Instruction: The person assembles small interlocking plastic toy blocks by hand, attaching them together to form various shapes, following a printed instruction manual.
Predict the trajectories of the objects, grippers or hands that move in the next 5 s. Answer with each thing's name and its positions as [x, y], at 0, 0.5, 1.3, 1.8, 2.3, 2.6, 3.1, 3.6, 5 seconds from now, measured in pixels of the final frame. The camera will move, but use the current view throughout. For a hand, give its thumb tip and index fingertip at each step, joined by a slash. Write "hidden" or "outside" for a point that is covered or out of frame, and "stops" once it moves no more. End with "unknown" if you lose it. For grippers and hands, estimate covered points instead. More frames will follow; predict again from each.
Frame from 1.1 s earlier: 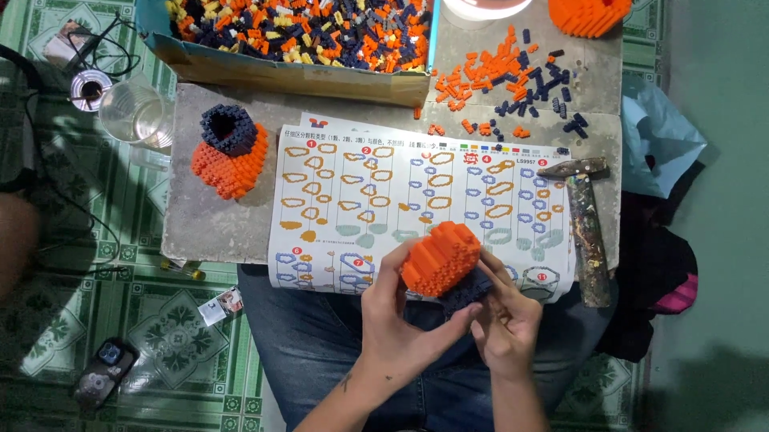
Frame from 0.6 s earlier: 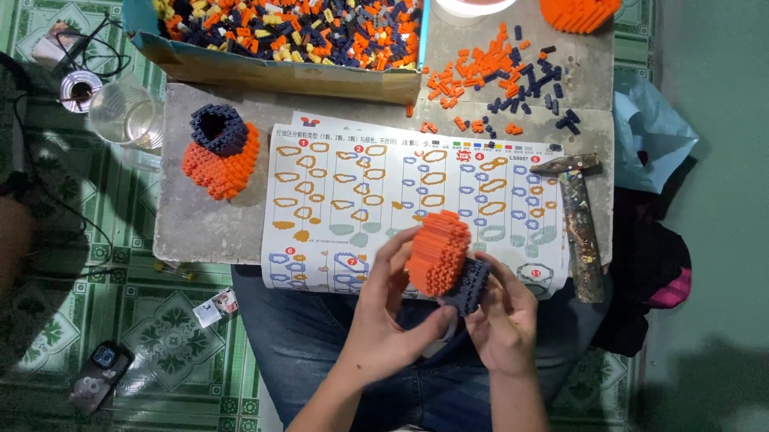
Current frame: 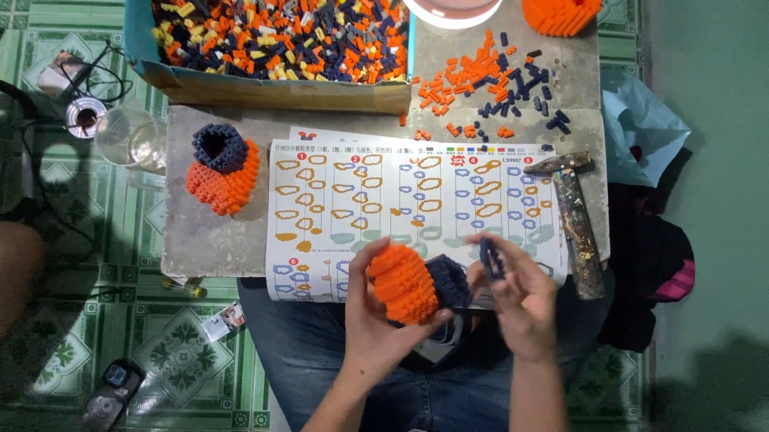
orange and navy block assembly: [415, 283] [404, 287] [395, 278] [407, 288] [425, 288] [426, 290] [424, 288] [421, 288] [409, 295]
navy block ring: [491, 259] [479, 244] [477, 245] [493, 251] [472, 310] [471, 313] hidden hidden hidden
left hand: [449, 322]/[388, 239] [446, 305]/[369, 255] [427, 305]/[365, 237] [432, 323]/[374, 244] [435, 333]/[403, 236] [430, 337]/[401, 236] [427, 334]/[400, 241] [456, 330]/[398, 240] [444, 334]/[385, 258]
right hand: [493, 281]/[487, 234] [467, 259]/[492, 222] [464, 263]/[485, 225] [482, 273]/[501, 229] [455, 340]/[470, 288] [457, 341]/[468, 293] [454, 341]/[465, 294] [450, 331]/[461, 297] [448, 322]/[449, 301]

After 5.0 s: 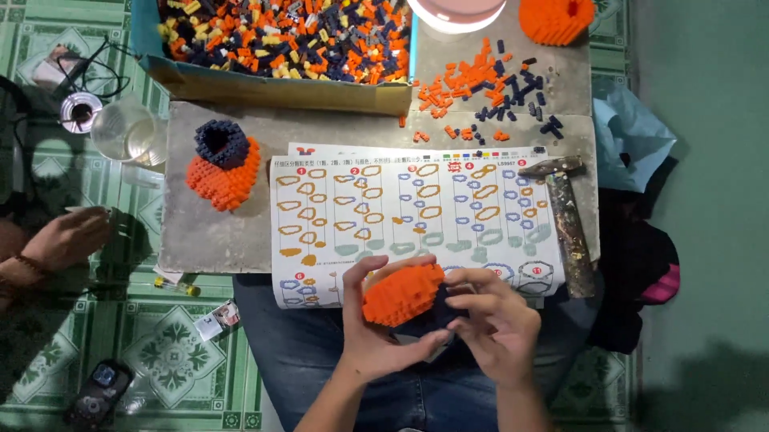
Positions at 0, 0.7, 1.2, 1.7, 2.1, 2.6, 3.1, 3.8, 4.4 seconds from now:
orange and navy block assembly: [408, 299] [410, 304] [402, 326] [398, 333] [398, 328] [410, 280] [432, 319] [422, 349] [426, 356]
left hand: [443, 339]/[385, 261] [430, 346]/[393, 271] [414, 371]/[382, 292] [409, 375]/[375, 300] [411, 371]/[380, 297] [400, 298]/[386, 223] [440, 353]/[443, 296] [436, 383]/[433, 315] [441, 381]/[441, 326]
right hand: [446, 326]/[448, 305] [439, 352]/[450, 286] [422, 363]/[432, 294] [415, 381]/[436, 295] [417, 369]/[434, 302] [426, 324]/[446, 280] [448, 341]/[457, 279] [432, 364]/[451, 317] [435, 368]/[450, 328]

